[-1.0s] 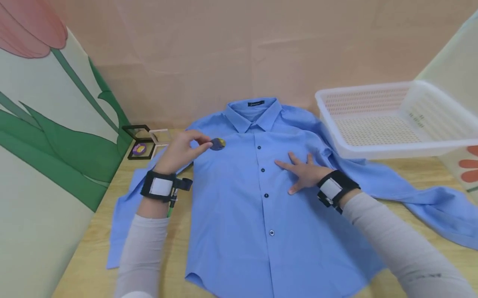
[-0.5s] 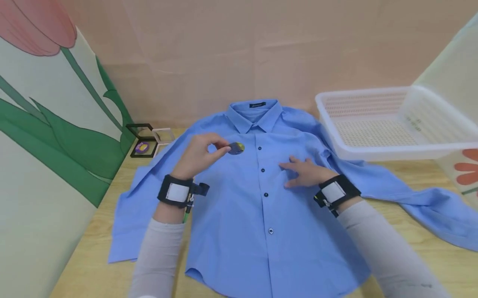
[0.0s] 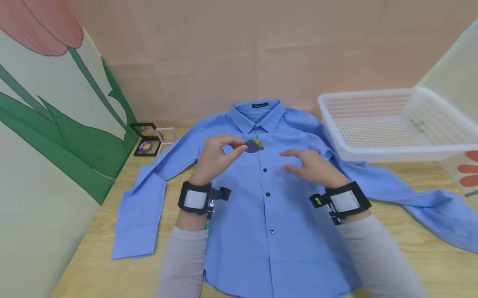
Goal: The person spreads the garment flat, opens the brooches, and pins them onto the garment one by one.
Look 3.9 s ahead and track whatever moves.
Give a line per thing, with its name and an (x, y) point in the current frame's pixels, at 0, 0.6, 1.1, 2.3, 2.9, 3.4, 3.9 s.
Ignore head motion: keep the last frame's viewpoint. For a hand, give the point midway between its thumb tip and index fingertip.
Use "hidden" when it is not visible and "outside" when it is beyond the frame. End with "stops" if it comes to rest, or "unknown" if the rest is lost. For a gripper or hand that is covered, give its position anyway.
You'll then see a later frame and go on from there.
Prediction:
gray and yellow round brooch: (253, 146) (262, 147) (271, 149) (279, 147) (280, 145) stops
left hand: (258, 147) (267, 149) (274, 152) (284, 155) (287, 155) (286, 153) (283, 152)
right hand: (293, 160) (286, 151) (290, 152) (295, 145) (290, 141) stops

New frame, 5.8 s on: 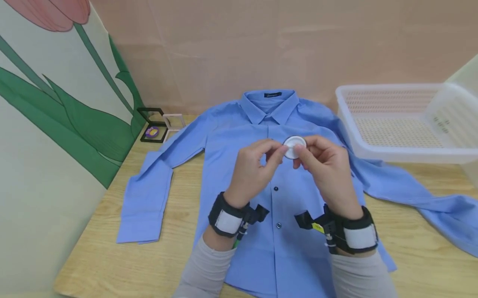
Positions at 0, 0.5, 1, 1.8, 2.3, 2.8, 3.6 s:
gray and yellow round brooch: (294, 147) (292, 147) (293, 143) (287, 145) (280, 147) (256, 124) hidden
left hand: (299, 152) (296, 150) (298, 147) (300, 144) (293, 145) (270, 124) unknown
right hand: (307, 147) (306, 145) (311, 139) (303, 140) (294, 142) (293, 136) unknown

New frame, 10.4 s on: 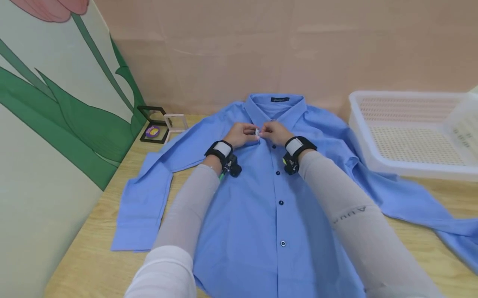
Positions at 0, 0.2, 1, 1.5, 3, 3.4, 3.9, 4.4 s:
left hand: (271, 132) (271, 132) (273, 130) (272, 132) (274, 137) (275, 137) (264, 144) (259, 148)
right hand: (274, 134) (274, 134) (274, 133) (275, 134) (304, 141) (305, 140) (311, 156) (312, 177)

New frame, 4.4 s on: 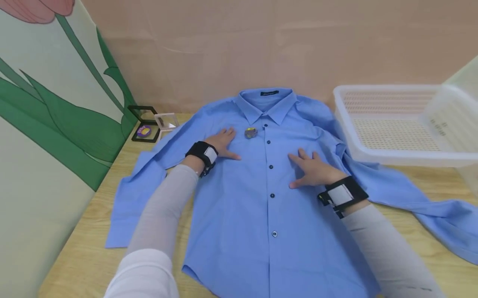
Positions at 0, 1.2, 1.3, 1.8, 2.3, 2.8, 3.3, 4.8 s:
left hand: (250, 144) (231, 141) (225, 139) (204, 130) (185, 127) (173, 123) (170, 129) (158, 136)

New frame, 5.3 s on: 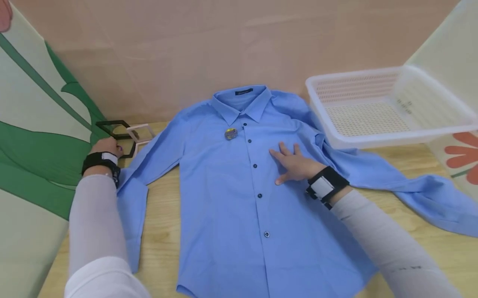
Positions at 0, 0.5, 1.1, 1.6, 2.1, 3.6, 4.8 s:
purple round cartoon brooch: hidden hidden (119, 146) (130, 149) (163, 151) (246, 171) (255, 173)
left hand: (129, 151) (129, 150) (134, 147) (146, 147) (182, 147) (266, 168) (278, 168)

